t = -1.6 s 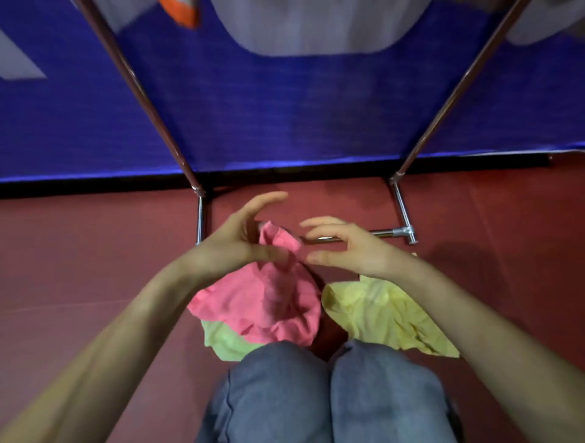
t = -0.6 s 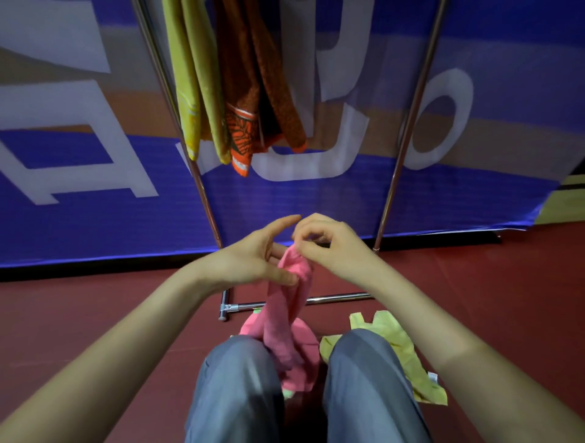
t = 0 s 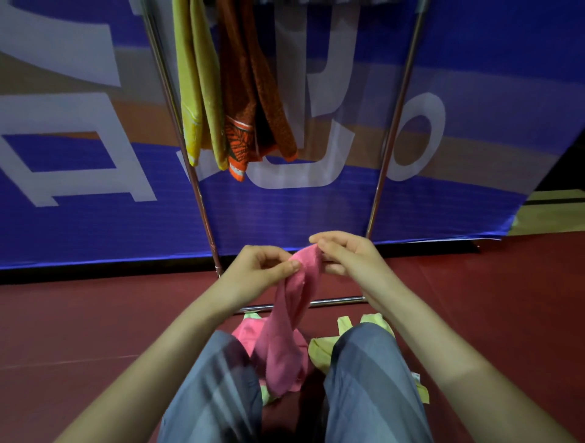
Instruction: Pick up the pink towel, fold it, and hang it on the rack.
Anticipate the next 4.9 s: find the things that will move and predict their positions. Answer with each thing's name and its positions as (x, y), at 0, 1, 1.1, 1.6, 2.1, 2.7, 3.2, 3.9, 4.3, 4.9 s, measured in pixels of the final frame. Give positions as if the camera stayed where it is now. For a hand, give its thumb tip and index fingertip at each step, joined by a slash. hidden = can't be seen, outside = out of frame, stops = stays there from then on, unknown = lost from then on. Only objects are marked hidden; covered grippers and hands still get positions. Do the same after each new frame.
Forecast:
pink towel: (285, 324) (302, 301) (300, 303) (290, 304) (302, 309) (292, 346) (290, 345) (274, 340) (282, 336) (292, 323)
left hand: (297, 264)/(299, 273) (274, 273)/(279, 280) (279, 272)/(278, 284) (237, 291)/(231, 300) (269, 262)/(278, 268) (301, 283)/(309, 289) (283, 312)/(302, 309) (249, 297)/(264, 304) (232, 298)/(244, 294) (258, 276)/(260, 264)
right hand: (314, 240)/(307, 241) (367, 193)/(354, 200) (373, 190)/(360, 197) (410, 193)/(404, 195) (348, 253)/(343, 253) (332, 271)/(288, 289) (323, 286)/(296, 308) (306, 323)/(308, 340) (321, 319)/(326, 316) (344, 315)/(350, 318)

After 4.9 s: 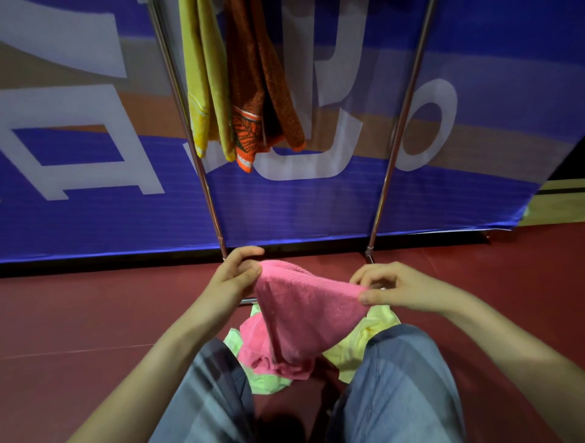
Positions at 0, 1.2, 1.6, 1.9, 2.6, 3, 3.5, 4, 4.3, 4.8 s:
pink towel: (302, 312) (312, 300) (317, 304) (307, 312) (309, 270) (318, 265) (318, 254) (307, 301) (297, 309) (298, 316)
left hand: (266, 266)/(268, 254) (279, 251)/(293, 252) (293, 285)/(295, 271) (282, 267)/(286, 262) (273, 211)/(279, 203) (254, 141)/(263, 132) (264, 139)/(269, 134) (304, 187)/(311, 185) (300, 192)/(310, 197) (305, 232)/(312, 221)
right hand: (353, 304)/(359, 307) (366, 235)/(376, 252) (373, 241)/(380, 256) (363, 281)/(381, 283) (380, 198)/(389, 186) (379, 112)/(394, 93) (393, 114)/(404, 101) (315, 182)/(318, 181) (347, 167)/(305, 184) (362, 180)/(306, 195)

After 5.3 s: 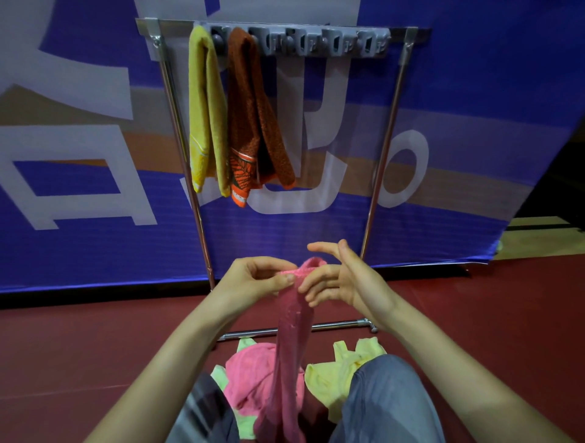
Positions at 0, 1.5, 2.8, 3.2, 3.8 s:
pink towel: (292, 352) (305, 346) (301, 349) (278, 321) (335, 336)
left hand: (295, 277)/(300, 269) (311, 252)/(313, 260) (306, 285)/(288, 292) (250, 226)/(232, 239) (316, 251)/(322, 275)
right hand: (335, 242)/(299, 249) (296, 277)/(300, 272) (294, 307)/(289, 303) (309, 358)/(304, 357) (328, 277)/(305, 290)

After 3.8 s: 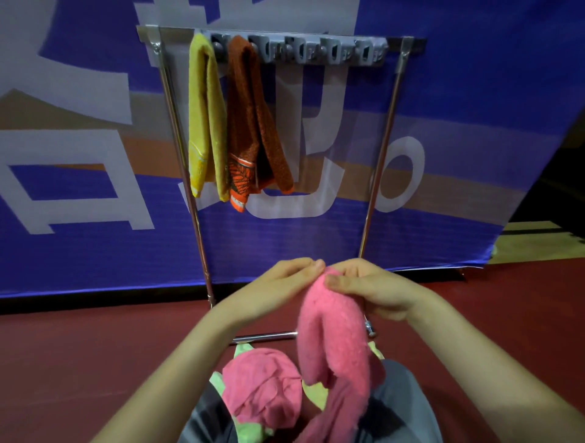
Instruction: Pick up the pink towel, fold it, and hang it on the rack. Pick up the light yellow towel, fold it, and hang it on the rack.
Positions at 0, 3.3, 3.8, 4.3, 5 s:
pink towel: (336, 343) (282, 76) (282, 109) (278, 170) (278, 170)
right hand: (330, 284)/(306, 296) (290, 53)/(284, 57) (294, 82)/(282, 81) (313, 145)/(301, 141) (326, 336)/(323, 343)

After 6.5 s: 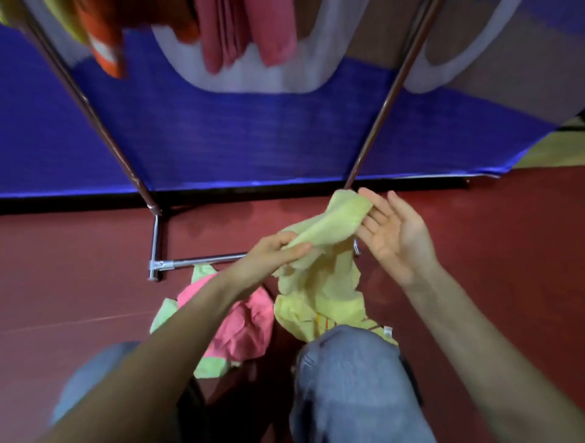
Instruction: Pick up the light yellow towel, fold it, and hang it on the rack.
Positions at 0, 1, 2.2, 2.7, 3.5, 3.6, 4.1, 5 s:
light yellow towel: (324, 265) hidden outside outside outside outside hidden hidden

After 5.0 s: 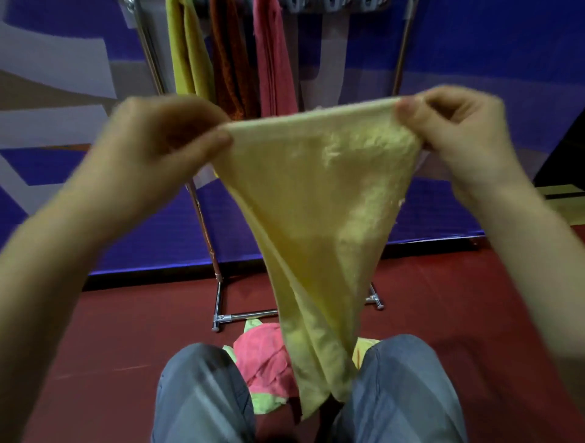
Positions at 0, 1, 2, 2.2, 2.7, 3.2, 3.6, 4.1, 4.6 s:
light yellow towel: (315, 233) (307, 359) (290, 380) (291, 396) (291, 401) (250, 338) (307, 394) (280, 374) (313, 360)
left hand: (236, 132)/(241, 126) (292, 304)/(298, 304) (276, 342)/(279, 332) (305, 336)/(300, 333) (298, 332)/(296, 340) (210, 253)/(202, 259) (303, 313)/(294, 337) (279, 282)/(255, 310) (284, 305)/(270, 340)
right hand: (390, 99)/(392, 113) (304, 301)/(302, 313) (294, 346)/(292, 346) (285, 352)/(280, 351) (286, 365)/(288, 366) (283, 365)/(294, 377) (291, 342)/(287, 350) (317, 374)/(310, 391) (345, 316)/(306, 315)

